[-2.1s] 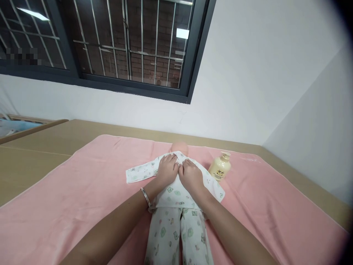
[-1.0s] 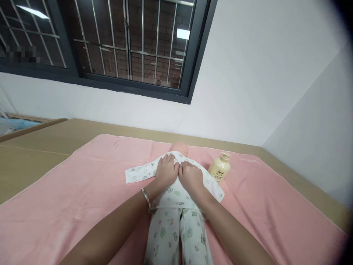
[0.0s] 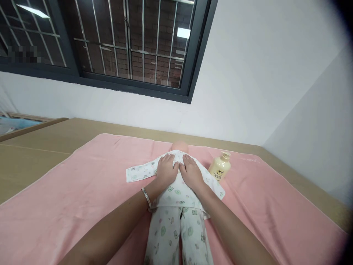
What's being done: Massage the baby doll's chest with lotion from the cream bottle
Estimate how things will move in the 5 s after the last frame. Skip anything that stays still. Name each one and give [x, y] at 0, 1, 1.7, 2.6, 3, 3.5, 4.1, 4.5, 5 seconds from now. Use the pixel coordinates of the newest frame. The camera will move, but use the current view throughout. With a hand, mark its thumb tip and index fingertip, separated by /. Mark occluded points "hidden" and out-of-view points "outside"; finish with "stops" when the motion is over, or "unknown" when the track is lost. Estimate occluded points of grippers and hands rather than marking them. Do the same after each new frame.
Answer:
left hand: [176, 162]/[175, 156] [174, 162]/[174, 163] [174, 163]/[177, 163] [176, 160]/[175, 153] [177, 159]/[176, 153] [178, 160]/[177, 154] [178, 161]/[179, 155] [177, 161]/[177, 156] [177, 161]/[178, 159]
right hand: [181, 163]/[182, 156] [181, 164]/[181, 167] [180, 163]/[180, 156] [181, 163]/[181, 164] [183, 160]/[183, 158] [182, 160]/[184, 154] [183, 162]/[184, 152] [181, 165]/[184, 158] [181, 162]/[184, 154]

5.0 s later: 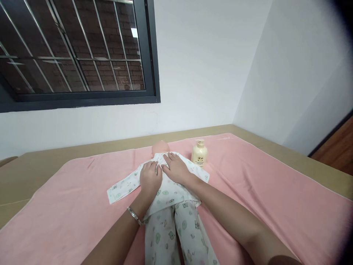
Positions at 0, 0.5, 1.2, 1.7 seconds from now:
right hand: [163, 165]/[164, 155] [163, 168]/[164, 165] [165, 163]/[163, 156] [160, 168]/[159, 157]

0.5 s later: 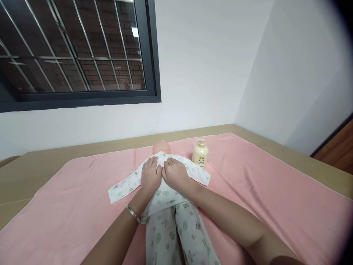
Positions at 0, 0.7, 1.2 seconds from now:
right hand: [163, 168]/[164, 165] [165, 163]/[164, 155] [161, 167]/[160, 157]

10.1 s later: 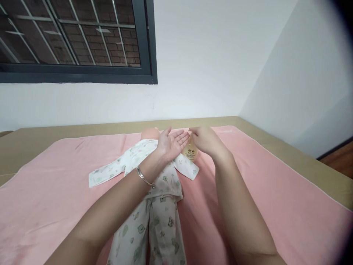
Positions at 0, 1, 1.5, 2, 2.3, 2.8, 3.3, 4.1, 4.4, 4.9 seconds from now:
baby doll in white patterned pajamas: [154, 180] [154, 180] [154, 180] [154, 180] [157, 180] [159, 179] [159, 179] stops
left hand: [172, 127]/[184, 130] [102, 136]/[126, 130] [41, 160]/[96, 143] unknown
right hand: [196, 134]/[189, 139] [75, 196]/[58, 162] [40, 243]/[25, 203] [75, 225]/[52, 182] [120, 169]/[123, 152] [135, 165]/[143, 151] [140, 160]/[144, 149] [133, 161]/[136, 153] [148, 152]/[150, 145] [145, 153]/[146, 146]

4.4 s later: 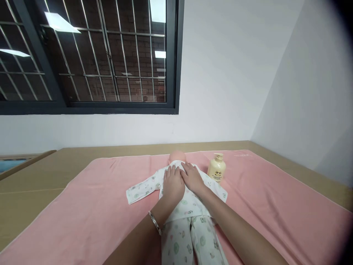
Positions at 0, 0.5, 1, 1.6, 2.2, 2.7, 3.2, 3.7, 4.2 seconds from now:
left hand: [178, 174]/[178, 167] [173, 170]/[174, 165] [177, 175]/[177, 169] [176, 177]/[176, 174] [175, 171]/[173, 166] [176, 172]/[176, 167] [174, 173]/[175, 167] [177, 174]/[178, 168] [176, 174]/[175, 166]
right hand: [181, 169]/[181, 163] [179, 171]/[178, 165] [182, 170]/[182, 165] [182, 169]/[182, 164] [181, 173]/[183, 167] [181, 172]/[181, 164] [180, 176]/[179, 171] [183, 170]/[181, 165] [183, 172]/[182, 165]

